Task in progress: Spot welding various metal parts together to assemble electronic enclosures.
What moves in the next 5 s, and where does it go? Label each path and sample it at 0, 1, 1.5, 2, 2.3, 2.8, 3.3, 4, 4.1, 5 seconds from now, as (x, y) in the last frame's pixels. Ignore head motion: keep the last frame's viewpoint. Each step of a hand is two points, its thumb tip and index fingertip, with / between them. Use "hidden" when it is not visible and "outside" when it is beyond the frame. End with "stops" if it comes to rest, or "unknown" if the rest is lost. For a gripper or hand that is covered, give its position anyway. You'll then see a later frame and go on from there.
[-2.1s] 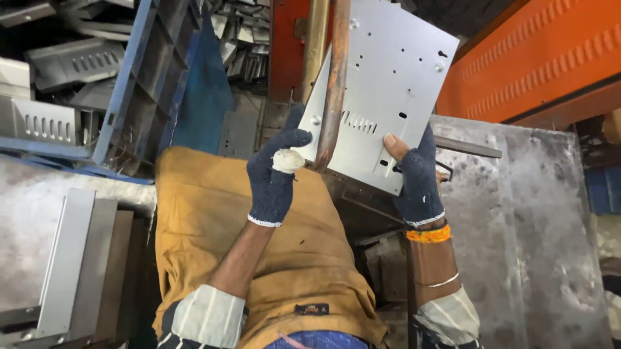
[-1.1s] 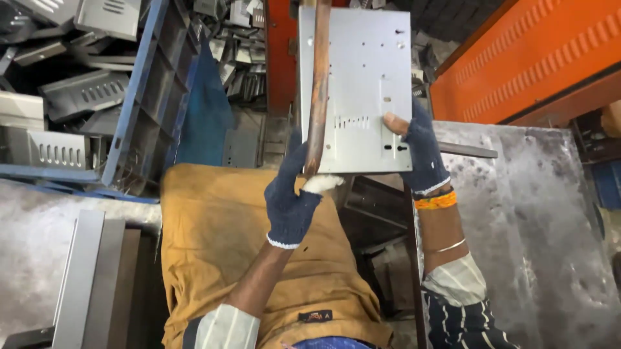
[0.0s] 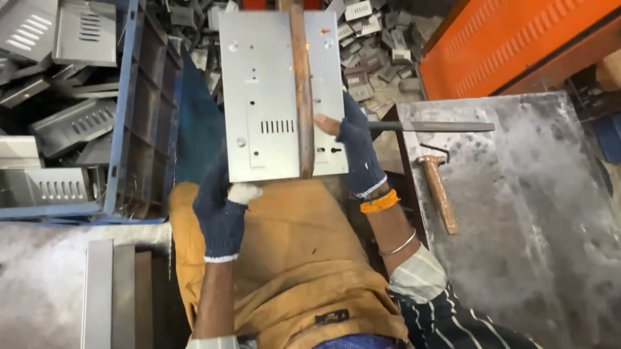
grey sheet-metal enclosure: (283, 95) (305, 172) (306, 168) (311, 160) (315, 149) (334, 129) (334, 132) (338, 136) (338, 135) (343, 127)
left hand: (248, 181)/(228, 151) (257, 143)/(255, 126) (263, 139)/(265, 126) (269, 136)/(262, 112) (270, 133)/(258, 108) (281, 146)/(253, 102) (282, 179)/(254, 106) (281, 180)/(260, 108) (280, 178)/(259, 108) (289, 142)/(265, 98)
right hand: (318, 116)/(312, 84) (304, 135)/(312, 152) (300, 135)/(308, 143) (300, 118)/(313, 145) (294, 116)/(313, 138) (292, 120)/(308, 133) (295, 136)/(314, 147) (298, 149)/(317, 156) (297, 149)/(317, 156) (302, 142)/(315, 144)

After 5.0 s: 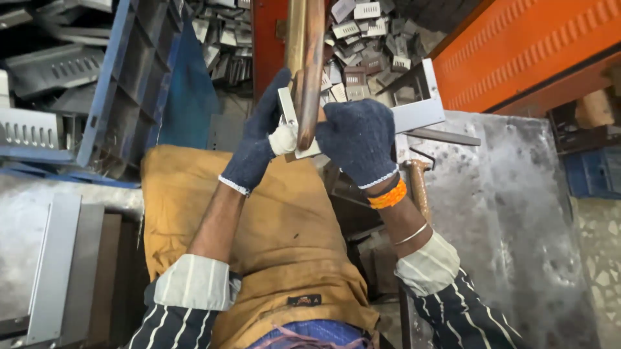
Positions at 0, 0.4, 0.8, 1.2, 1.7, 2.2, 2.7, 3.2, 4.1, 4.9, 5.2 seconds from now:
grey sheet-metal enclosure: (361, 116) (363, 130) (286, 220) (239, 131) (245, 96) (247, 91) (249, 91) (246, 89) (258, 88) (329, 218) (501, 184)
left hand: (303, 124)/(285, 77) (278, 123)/(278, 86) (212, 204)/(231, 198) (289, 137)/(275, 130) (290, 111)/(273, 105) (290, 108)/(276, 99) (289, 109)/(277, 99) (287, 114)/(278, 104) (310, 106)/(286, 98) (395, 246)/(371, 238) (465, 275)/(488, 241)
right hand: (321, 124)/(334, 129) (318, 140)/(331, 145) (349, 198)/(344, 208) (324, 165)/(331, 125) (309, 146)/(326, 91) (307, 143)/(326, 90) (304, 143)/(326, 91) (309, 152)/(325, 98) (332, 122)/(338, 87) (426, 202)/(404, 193) (542, 198)/(528, 206)

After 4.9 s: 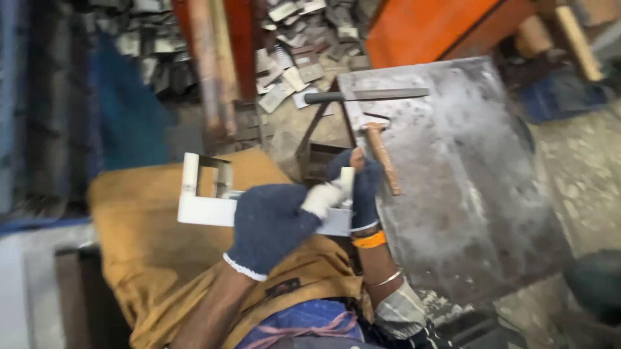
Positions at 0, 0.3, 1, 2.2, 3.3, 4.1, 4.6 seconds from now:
grey sheet-metal enclosure: (264, 199) (433, 128) (448, 148) (429, 151) stops
grey sheet-metal enclosure chassis: hidden hidden hidden (58, 226) (137, 140) (140, 145) (148, 156)
left hand: (327, 211)/(305, 208) (396, 222)/(408, 183) (313, 196)/(310, 182) outside outside outside/(3, 109) outside
right hand: (363, 162)/(344, 158) (470, 132)/(461, 143) (393, 139)/(399, 136) (127, 244)/(110, 215) (153, 178)/(176, 156) (162, 182)/(186, 171) (177, 194)/(199, 164)

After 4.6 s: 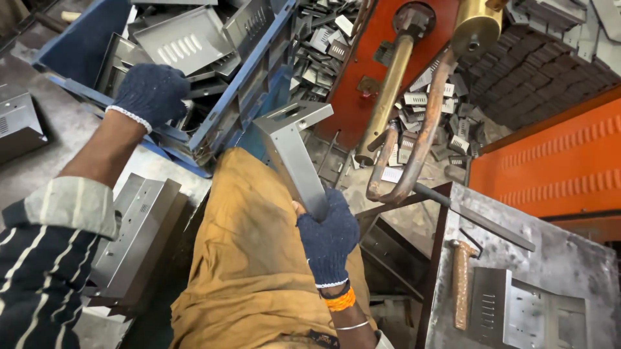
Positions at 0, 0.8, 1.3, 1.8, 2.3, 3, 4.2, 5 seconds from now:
grey sheet-metal enclosure chassis: (293, 160) (299, 157) (530, 172) (487, 206) (426, 193) (414, 198) (431, 156) (439, 144)
small louvered metal side panel: hidden (169, 58) (231, 161) (286, 194) (284, 212) (339, 201) (366, 153) (367, 139)
left hand: (181, 105)/(178, 97) (133, 55)/(124, 49) (233, 148)/(244, 144) (270, 181)/(296, 184) (301, 190)/(316, 190) (323, 149)/(366, 165) (377, 224)/(354, 140) (376, 205)/(356, 130)
right hand: (296, 203)/(327, 192) (296, 200)/(323, 192) (471, 225)/(521, 213) (486, 235)/(481, 209) (432, 228)/(429, 204) (395, 234)/(400, 217) (426, 191)/(421, 172) (428, 180)/(431, 166)

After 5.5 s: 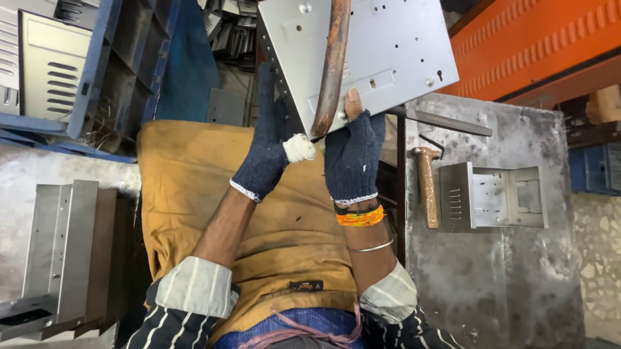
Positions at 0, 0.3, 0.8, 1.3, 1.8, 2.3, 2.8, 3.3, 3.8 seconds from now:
grey sheet-metal enclosure chassis: (359, 53) (363, 53) (359, 71) (361, 91) (376, 79) (371, 70) (363, 61) (355, 65) (334, 55)
small louvered metal side panel: (278, 73) (279, 76) (305, 123) (329, 167) (335, 161) hidden hidden hidden hidden
left hand: (316, 148)/(271, 66) (321, 151)/(272, 73) (300, 117)/(274, 65) (289, 132)/(304, 102) (286, 130)/(303, 117) (283, 134)/(299, 121) (328, 157)/(306, 106) (323, 161)/(298, 114) (282, 151)/(263, 102)
right hand: (354, 97)/(350, 85) (357, 101)/(360, 81) (365, 117)/(369, 94) (414, 109)/(386, 97) (406, 108)/(401, 80) (401, 104)/(404, 72) (405, 77)/(396, 54) (392, 83)/(382, 62) (372, 86)/(377, 56)

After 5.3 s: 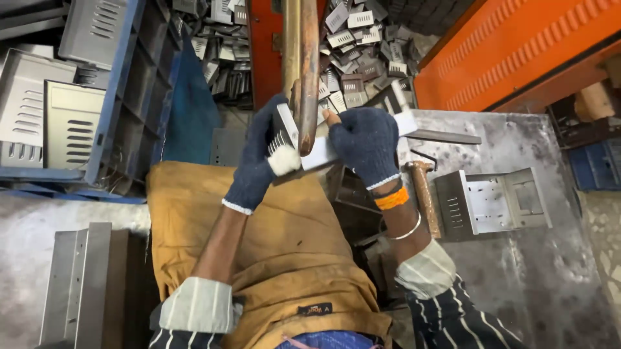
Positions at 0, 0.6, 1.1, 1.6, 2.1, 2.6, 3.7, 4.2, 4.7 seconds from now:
grey sheet-metal enclosure chassis: (344, 134) (355, 117) (358, 117) (359, 121) (310, 197) (228, 120) (245, 101) (249, 104) (398, 203)
small louvered metal side panel: (281, 136) (282, 129) (284, 122) (286, 133) (232, 102) (168, 65) hidden (188, 42) (347, 178)
left hand: (297, 158)/(277, 103) (301, 156)/(275, 88) (294, 152)/(276, 88) (280, 127)/(274, 93) (241, 189)/(244, 192) (271, 120)/(250, 114) (291, 100)/(268, 101) (294, 100)/(269, 107) (441, 225)/(424, 218)
right hand: (326, 110)/(338, 133) (323, 111)/(338, 130) (323, 118)/(340, 128) (323, 124)/(341, 133) (364, 171)/(359, 167) (301, 163)/(318, 108) (312, 133)/(328, 94) (335, 121)/(334, 90) (484, 176)/(464, 190)

